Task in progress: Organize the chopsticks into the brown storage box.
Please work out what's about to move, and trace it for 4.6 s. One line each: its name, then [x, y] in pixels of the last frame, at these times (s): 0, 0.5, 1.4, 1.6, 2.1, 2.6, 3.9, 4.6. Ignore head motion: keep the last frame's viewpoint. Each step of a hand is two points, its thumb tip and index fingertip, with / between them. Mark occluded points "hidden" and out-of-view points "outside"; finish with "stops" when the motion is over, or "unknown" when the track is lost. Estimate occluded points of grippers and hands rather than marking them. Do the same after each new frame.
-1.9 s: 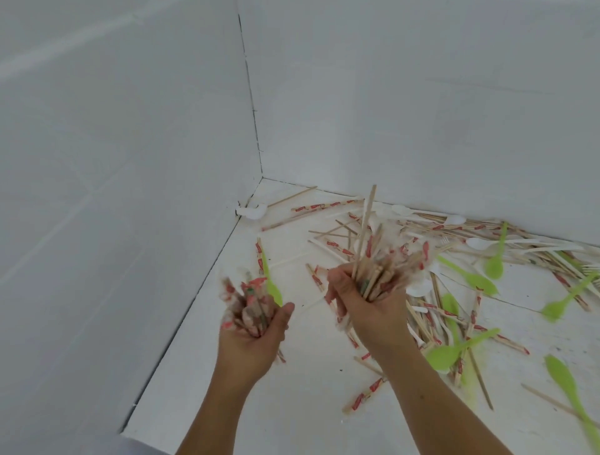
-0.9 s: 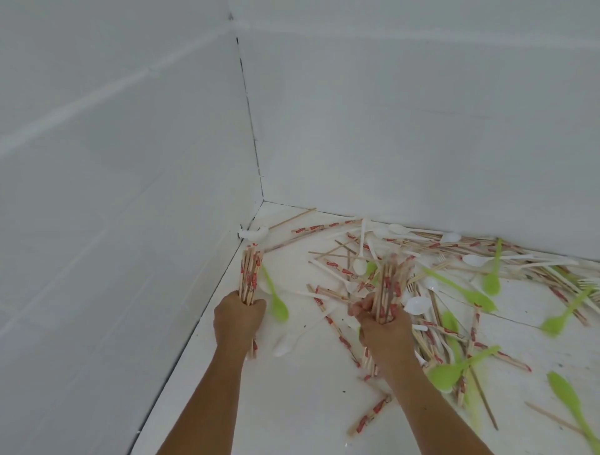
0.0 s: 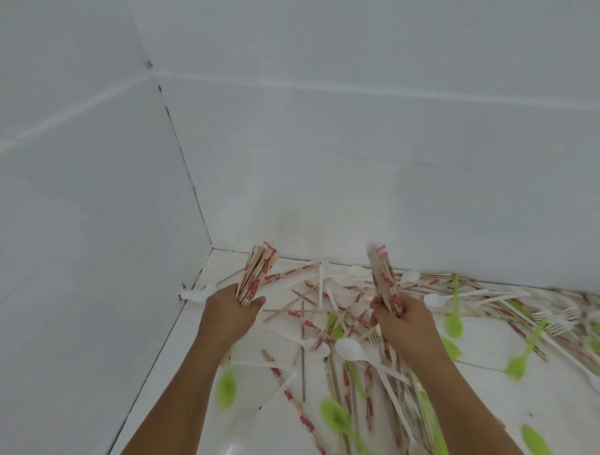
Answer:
bundle of wrapped chopsticks: [251, 281] [305, 266] [317, 263] [336, 294] [343, 337] [348, 317] [309, 395] outside
bundle of wrapped chopsticks: [388, 286] [364, 279] [407, 265] [384, 282] [416, 279] [421, 387] outside outside
left hand: [262, 296]/[250, 304] [298, 274]/[300, 269] [318, 277]/[317, 284] [330, 316]/[327, 313] [331, 346]/[329, 344] [326, 326]/[334, 328] [323, 423]/[313, 427] outside
right hand: [379, 309]/[375, 318] [373, 291]/[374, 288] [421, 286]/[412, 282] [393, 306]/[394, 311] [417, 297]/[417, 313] [414, 415]/[418, 428] outside outside

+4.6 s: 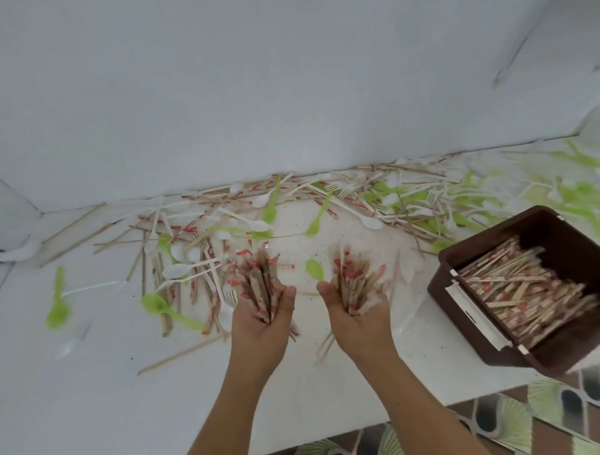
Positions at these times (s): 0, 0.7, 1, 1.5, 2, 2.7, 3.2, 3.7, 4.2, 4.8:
bundle of wrapped chopsticks: [260, 291] [337, 266] [529, 197] [523, 265] [497, 251] stops
bundle of wrapped chopsticks: [355, 286] [438, 275] [525, 297] [505, 321] [518, 261] stops
left hand: [290, 287]/[293, 307] [362, 285]/[337, 295] [522, 221]/[517, 218] [522, 268]/[523, 255] [427, 213]/[438, 208] [371, 209]/[372, 209] [383, 211]/[390, 209] [365, 208]/[370, 204] [396, 195]/[398, 201] [434, 175]/[436, 182]
right hand: [325, 288]/[324, 297] [402, 282]/[410, 304] outside/[579, 284] [564, 318]/[512, 290] [488, 204]/[473, 206] [451, 202]/[443, 203] [420, 233]/[428, 228] [423, 225]/[423, 221] [451, 203]/[451, 198] [452, 197]/[452, 201]

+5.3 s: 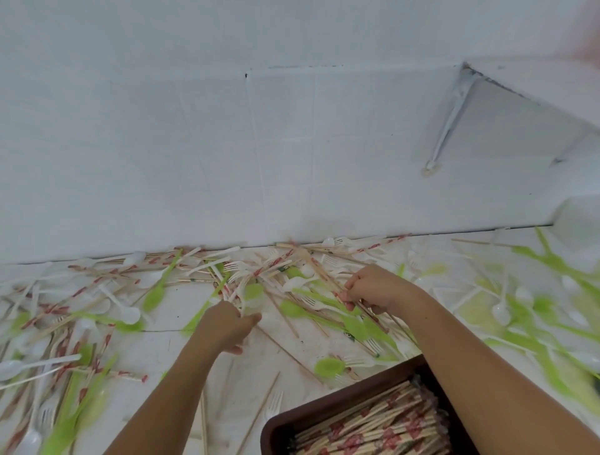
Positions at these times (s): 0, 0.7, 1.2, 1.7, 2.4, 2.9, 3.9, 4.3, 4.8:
thin bundle of wooden chopsticks: [234, 305] [262, 286] [246, 292] [223, 299] [240, 323] [229, 316] [226, 315] [156, 278] [122, 233]
left hand: [258, 314]/[240, 333] [271, 233]/[276, 256] [259, 262]/[263, 278] [244, 287]/[239, 306] [243, 340]/[234, 347] [226, 335]/[226, 345] [226, 264]/[243, 284] [157, 256]/[172, 276] [141, 223]/[136, 249]
right hand: [341, 300]/[348, 308] [305, 252]/[294, 261] [290, 244]/[282, 252] [313, 269]/[301, 271] [322, 321]/[319, 322] [318, 325]/[319, 323] [255, 316]/[254, 315] [273, 314]/[276, 311] [325, 286]/[323, 290]

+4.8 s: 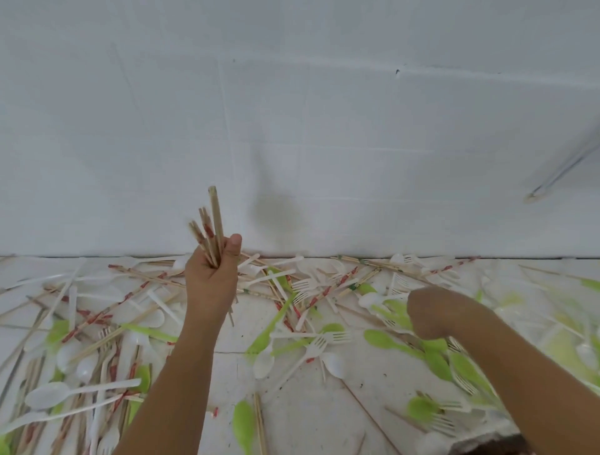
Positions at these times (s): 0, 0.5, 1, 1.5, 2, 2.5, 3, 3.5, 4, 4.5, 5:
thin bundle of wooden chopsticks: [213, 246] [230, 277] [278, 315] [286, 323] [244, 250] [236, 278] [220, 291] [145, 286] [148, 289] [142, 294] [111, 341]
thin bundle of wrapped chopsticks: hidden hidden hidden hidden hidden hidden hidden [278, 293] [273, 303] [270, 296] [297, 302]
white plastic spoon: hidden hidden hidden [278, 283] [262, 272] hidden hidden hidden hidden hidden hidden
left hand: [235, 235]/[228, 265] [244, 266]/[249, 303] [271, 312]/[290, 309] [270, 321]/[282, 320] [254, 258]/[267, 255] [266, 255]/[272, 266] [236, 284]/[253, 291] [161, 269]/[158, 283] [166, 271]/[158, 290] [162, 274]/[153, 295] [136, 317]/[143, 329]
right hand: [427, 319]/[428, 325] [336, 297]/[333, 295] [316, 314]/[312, 318] [317, 317]/[324, 315] [391, 309]/[398, 313] [262, 293]/[263, 302] [233, 314]/[229, 309] [296, 324]/[290, 325] [275, 311]/[277, 288] [282, 306]/[279, 298] [322, 314]/[324, 313]

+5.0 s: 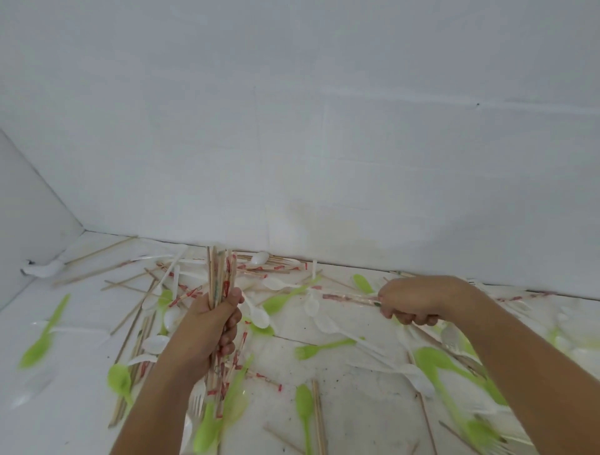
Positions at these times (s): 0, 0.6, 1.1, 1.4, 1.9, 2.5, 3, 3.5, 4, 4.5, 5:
thin bundle of wooden chopsticks: [219, 305] [222, 308] [150, 319] [144, 332] [188, 358] [160, 358] [105, 364] [137, 342] [171, 328] [110, 309] [173, 333]
thin bundle of wrapped chopsticks: [366, 300] [358, 277] [291, 360] [283, 332] [263, 313] [242, 343] [231, 334] [204, 350] [213, 331] [196, 342] [213, 331]
left hand: [239, 289]/[240, 301] [252, 297]/[248, 311] [180, 306]/[181, 321] [171, 330]/[161, 344] [180, 378]/[179, 379] [145, 381]/[144, 387] [132, 359]/[120, 372] [136, 361]/[133, 361] [163, 339]/[164, 334] [114, 326]/[110, 329] [175, 357]/[167, 362]
right hand: [388, 314]/[391, 313] [316, 292]/[339, 318] [259, 354]/[276, 383] [259, 330]/[261, 357] [249, 333]/[253, 339] [256, 357]/[257, 354] [217, 333]/[216, 340] [198, 374]/[202, 380] [208, 357]/[211, 362] [199, 355]/[206, 360] [209, 357]/[208, 366]

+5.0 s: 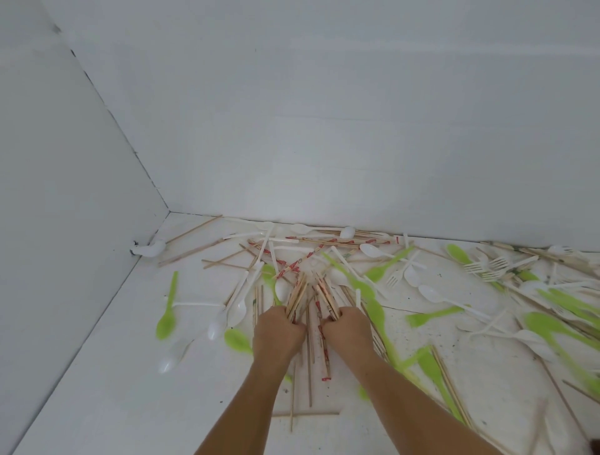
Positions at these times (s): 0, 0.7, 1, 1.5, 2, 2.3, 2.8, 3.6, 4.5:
thin bundle of wooden chopsticks: [294, 303] [258, 302] [296, 309] [299, 302] [300, 320] [312, 332] [362, 351] [316, 401] [311, 423]
thin bundle of wrapped chopsticks: [329, 301] [311, 307] [324, 306] [330, 306] [374, 308] [417, 340] [556, 389] outside [437, 454]
left hand: [300, 325]/[295, 330] [266, 316]/[265, 319] [314, 326]/[296, 324] [299, 330]/[296, 332] [309, 332]/[308, 337] [327, 318]/[322, 344] [367, 377]/[357, 379] [343, 400]/[339, 426] [332, 425]/[337, 435]
right hand: [329, 325]/[331, 333] [313, 324]/[324, 324] [330, 323]/[334, 327] [339, 336]/[342, 332] [367, 315]/[365, 317] [409, 330]/[398, 329] [524, 377]/[525, 390] outside [409, 440]/outside

